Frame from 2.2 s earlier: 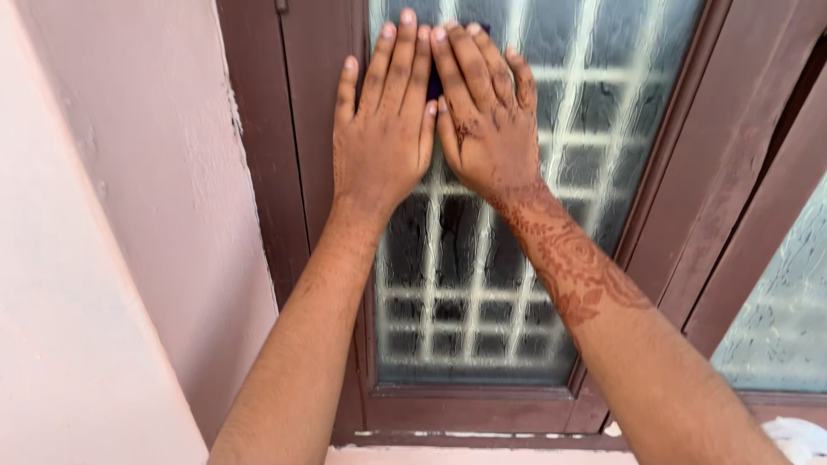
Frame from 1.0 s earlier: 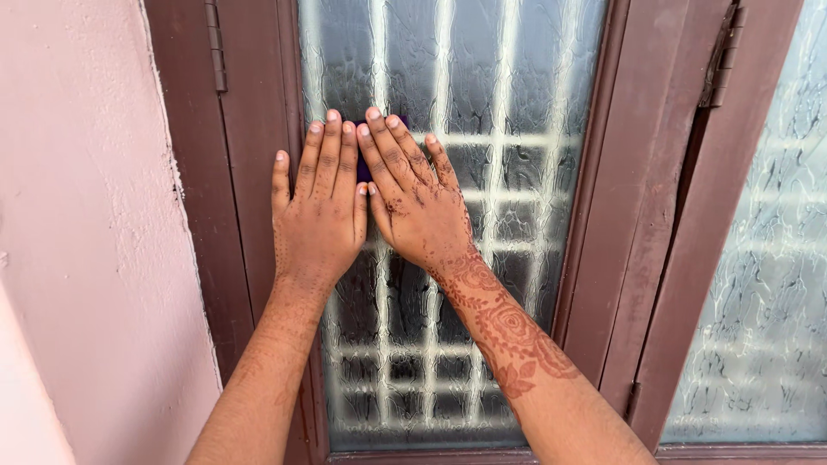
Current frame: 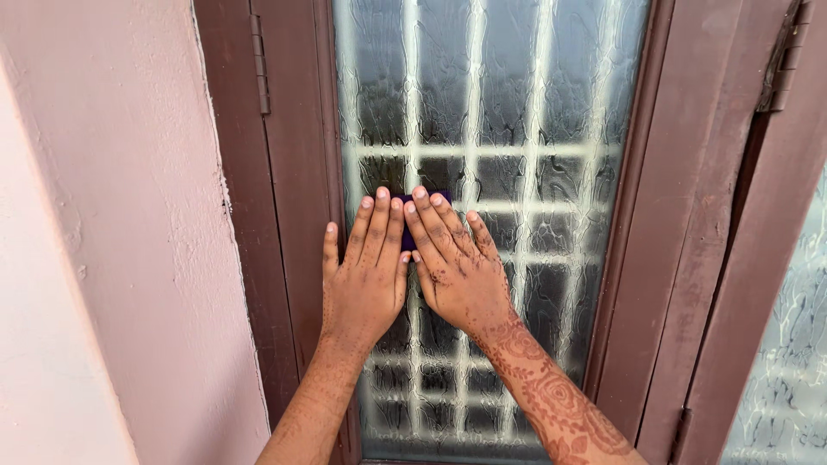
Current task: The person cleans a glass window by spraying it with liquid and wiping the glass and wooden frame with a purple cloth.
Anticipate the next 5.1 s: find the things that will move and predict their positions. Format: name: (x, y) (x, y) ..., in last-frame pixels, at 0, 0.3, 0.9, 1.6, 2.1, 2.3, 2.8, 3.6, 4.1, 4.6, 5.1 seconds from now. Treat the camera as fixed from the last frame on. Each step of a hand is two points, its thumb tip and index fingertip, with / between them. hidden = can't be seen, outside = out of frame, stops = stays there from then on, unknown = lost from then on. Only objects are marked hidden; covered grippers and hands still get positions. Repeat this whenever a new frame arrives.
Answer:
folded purple cloth: (406, 222) (400, 184) (400, 230) (387, 227) (392, 244) (401, 200) (408, 243) (459, 231) (468, 326) (482, 243) (475, 344)
left hand: (405, 247)/(394, 199) (399, 216)/(388, 164) (400, 260)/(389, 212) (389, 256)/(378, 207) (393, 271)/(383, 223) (400, 231)/(392, 180) (406, 274)/(398, 226) (450, 263)/(451, 213) (459, 356)/(461, 311) (472, 276)/(475, 225) (471, 372)/(469, 324)
right hand: (418, 248)/(411, 201) (412, 213)/(406, 162) (409, 258)/(404, 212) (398, 254)/(392, 206) (400, 268)/(395, 225) (410, 229)/(407, 182) (416, 272)/(416, 228) (465, 261)/(466, 216) (471, 354)/(476, 313) (486, 272)/(489, 226) (481, 362)/(482, 326)

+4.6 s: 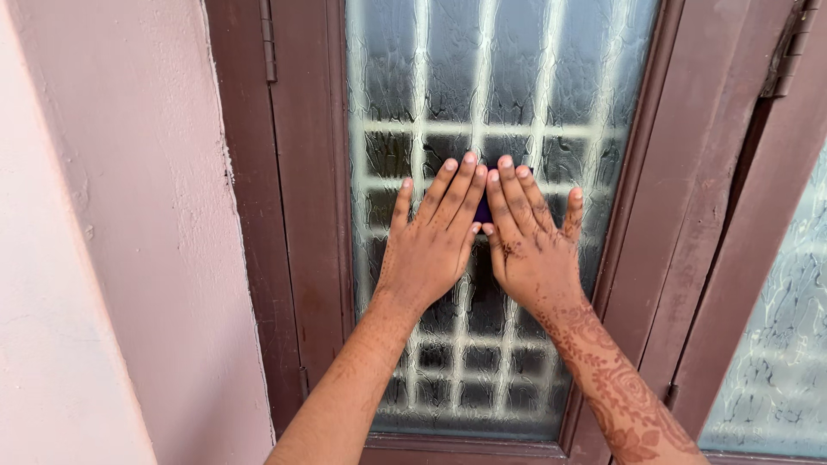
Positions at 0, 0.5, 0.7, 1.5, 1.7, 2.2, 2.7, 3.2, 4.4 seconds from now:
folded purple cloth: (486, 195) (476, 298) (473, 316) (499, 329) (503, 368) (525, 370) (522, 432) (526, 420) outside
left hand: (475, 229)/(480, 176) (471, 326)/(471, 278) (465, 347)/(469, 302) (472, 365)/(493, 325) (482, 410)/(495, 368) (513, 416)/(515, 374) outside/(513, 438) outside/(516, 427) outside
right hand: (489, 225)/(494, 178) (481, 317)/(483, 282) (481, 340)/(482, 306) (505, 374)/(506, 329) (504, 420)/(510, 374) (530, 425)/(531, 377) outside/(531, 435) outside/(533, 427) outside

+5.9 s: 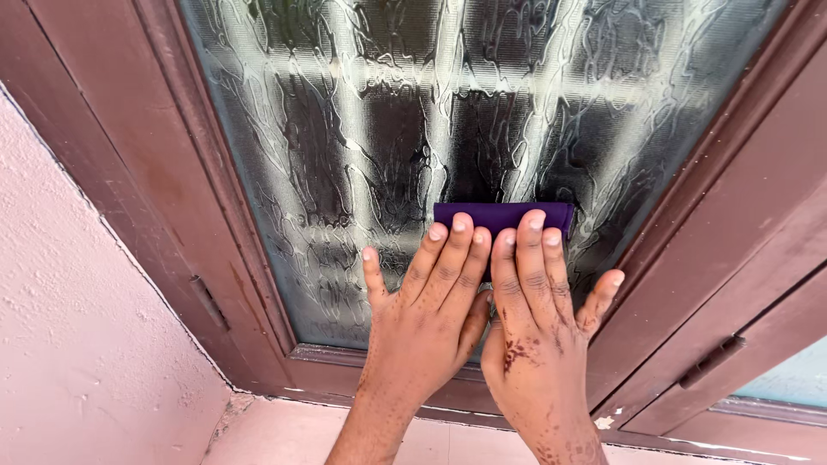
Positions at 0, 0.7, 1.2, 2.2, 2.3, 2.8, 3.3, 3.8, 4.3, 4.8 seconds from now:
folded purple cloth: (501, 230) (455, 295) (416, 270) (354, 276) (354, 285) (299, 150) (312, 289) (316, 271) (320, 311) (328, 337)
left hand: (484, 299)/(480, 239) (439, 352)/(438, 299) (390, 333)/(392, 274) (316, 338)/(325, 277) (312, 345)/(324, 285) (271, 231)/(266, 157) (289, 342)/(287, 285) (275, 339)/(288, 282) (288, 369)/(299, 320) (290, 390)/(306, 345)
right hand: (510, 318)/(511, 243) (462, 362)/(462, 302) (405, 336)/(421, 280) (370, 359)/(360, 286) (370, 366)/(360, 295) (306, 241)/(301, 166) (312, 351)/(312, 295) (325, 342)/(313, 284) (321, 370)/(319, 319) (326, 395)/(329, 346)

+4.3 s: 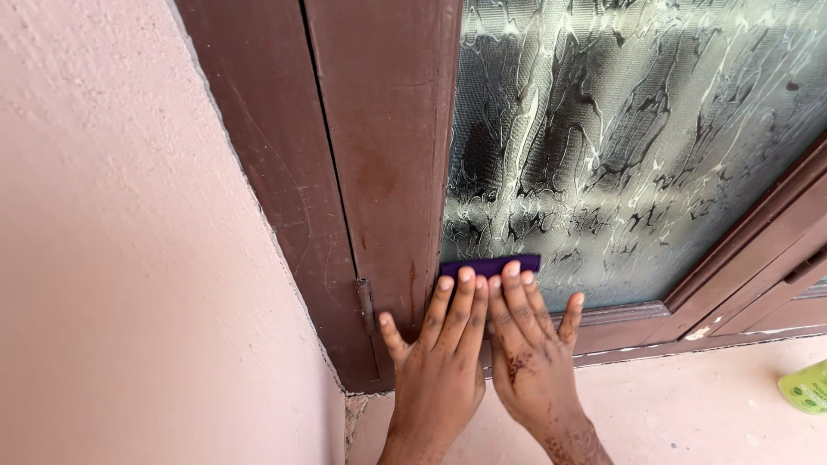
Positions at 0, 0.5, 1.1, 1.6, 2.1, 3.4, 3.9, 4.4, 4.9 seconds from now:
folded purple cloth: (490, 275) (492, 301) (500, 269) (518, 310) (582, 267) (643, 296) (709, 238) (689, 286) (738, 239)
left hand: (470, 338)/(478, 287) (467, 360)/(480, 312) (489, 331)/(489, 281) (513, 355)/(511, 313) (569, 325)/(574, 276) (632, 352)/(643, 303) (686, 310)/(714, 253) (677, 350)/(699, 298) (715, 314)/(746, 254)
right hand: (502, 332)/(494, 283) (503, 356)/(498, 309) (510, 329)/(509, 281) (528, 353)/(526, 314) (590, 320)/(595, 275) (666, 352)/(653, 300) (720, 313)/(720, 249) (704, 344)/(695, 292) (737, 307)/(740, 248)

